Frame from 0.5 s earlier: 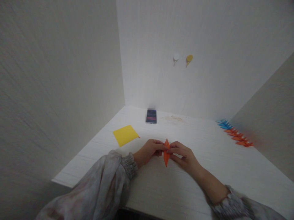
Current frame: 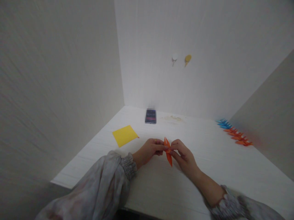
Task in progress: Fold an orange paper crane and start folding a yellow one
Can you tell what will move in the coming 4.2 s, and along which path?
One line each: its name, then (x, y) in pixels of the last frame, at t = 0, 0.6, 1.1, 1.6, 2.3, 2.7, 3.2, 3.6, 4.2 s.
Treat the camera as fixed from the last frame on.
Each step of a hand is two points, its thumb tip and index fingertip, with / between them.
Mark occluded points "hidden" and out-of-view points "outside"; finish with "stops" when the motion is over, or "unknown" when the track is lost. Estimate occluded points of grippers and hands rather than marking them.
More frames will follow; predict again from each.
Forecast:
left hand: (169, 148)/(168, 149) (167, 148)/(169, 148) (167, 150)/(170, 150) (169, 149)/(171, 149) (169, 149)/(170, 147) (170, 149)/(164, 141) (170, 147)/(166, 145) (171, 150)/(169, 144) (170, 149)/(170, 143)
right hand: (171, 151)/(169, 152) (170, 148)/(171, 150) (169, 148)/(171, 152) (170, 146)/(169, 151) (170, 148)/(170, 150) (174, 149)/(170, 151) (176, 151)/(170, 149) (175, 151)/(169, 149) (174, 149)/(168, 146)

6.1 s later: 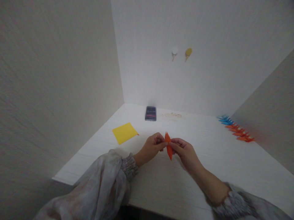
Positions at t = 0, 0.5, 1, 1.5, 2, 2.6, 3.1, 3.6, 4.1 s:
orange paper crane: (169, 146) (169, 147) (169, 150) (169, 152) (168, 152) (169, 153) (169, 147) (169, 145) (170, 142)
left hand: (170, 143)/(164, 142) (170, 144)/(162, 140) (171, 143)/(168, 144) (170, 142)/(168, 147) (170, 141)/(168, 145) (163, 133)/(168, 143) (170, 142)/(168, 146) (169, 141)/(165, 143) (171, 142)/(173, 146)
right hand: (170, 143)/(169, 143) (171, 144)/(173, 150) (169, 145)/(174, 152) (168, 147)/(173, 152) (168, 148)/(173, 153) (168, 149)/(173, 154) (171, 144)/(172, 148) stops

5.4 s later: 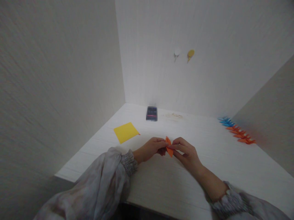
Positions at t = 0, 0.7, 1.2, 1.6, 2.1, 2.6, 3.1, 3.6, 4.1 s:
orange paper crane: (169, 147) (169, 143) (168, 142) (167, 142) (166, 147) (166, 145) (167, 145) (170, 142) (171, 140)
left hand: (169, 144)/(168, 149) (171, 147)/(172, 150) (171, 144)/(169, 151) (169, 142)/(167, 149) (168, 139)/(166, 145) (173, 146)/(167, 149) (168, 137)/(168, 147) (170, 144)/(169, 144) (170, 143)/(171, 142)
right hand: (173, 150)/(168, 148) (171, 148)/(173, 145) (169, 148)/(172, 144) (167, 147)/(170, 151) (167, 150)/(169, 154) (167, 151)/(168, 154) (168, 149)/(172, 154) (167, 149)/(173, 154) (169, 147)/(171, 152)

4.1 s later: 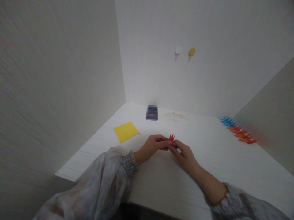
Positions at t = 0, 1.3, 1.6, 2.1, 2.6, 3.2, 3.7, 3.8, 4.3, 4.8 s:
left hand: (171, 143)/(172, 142) (170, 144)/(172, 141) (170, 143)/(172, 140) (171, 143)/(170, 140) (171, 142)/(168, 142) (170, 144)/(166, 137) (171, 145)/(171, 143) stops
right hand: (170, 147)/(171, 151) (172, 145)/(173, 144) (171, 145)/(172, 143) (171, 144)/(174, 143) (172, 144)/(175, 143) (171, 144)/(175, 144) (170, 145)/(175, 145) (170, 145)/(174, 145) stops

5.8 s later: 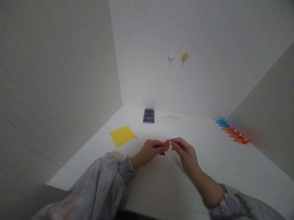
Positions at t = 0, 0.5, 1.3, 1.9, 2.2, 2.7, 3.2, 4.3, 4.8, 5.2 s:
left hand: (168, 149)/(169, 148) (169, 150)/(169, 150) (169, 151)/(168, 152) (169, 153)/(169, 154) (169, 153)/(169, 155) (169, 151)/(168, 153) (168, 149)/(167, 150) (170, 153)/(168, 154) (169, 150)/(168, 151) (166, 150)/(166, 148)
right hand: (172, 143)/(170, 142) (171, 144)/(169, 145) (171, 144)/(169, 146) (172, 144)/(170, 148) (174, 142)/(172, 147) (170, 144)/(169, 146) (168, 148)/(167, 148) (172, 144)/(171, 148) (170, 147)/(172, 139) (174, 142)/(172, 147)

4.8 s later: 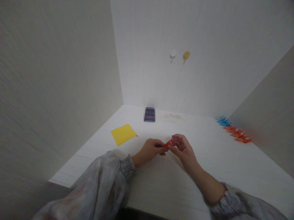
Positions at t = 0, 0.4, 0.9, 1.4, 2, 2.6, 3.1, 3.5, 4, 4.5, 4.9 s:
left hand: (170, 149)/(168, 150) (167, 149)/(167, 147) (167, 145)/(163, 142) (168, 146)/(166, 142) (167, 143)/(167, 142) (166, 142)/(167, 145) (167, 146)/(167, 145) stops
right hand: (171, 146)/(173, 138) (175, 141)/(173, 146) (174, 141)/(173, 144) (173, 143)/(174, 144) (174, 143)/(175, 145) (174, 143)/(174, 146) (174, 143)/(173, 146) (173, 144)/(172, 144) (172, 145)/(170, 145) (172, 144)/(172, 148) (172, 144)/(172, 148)

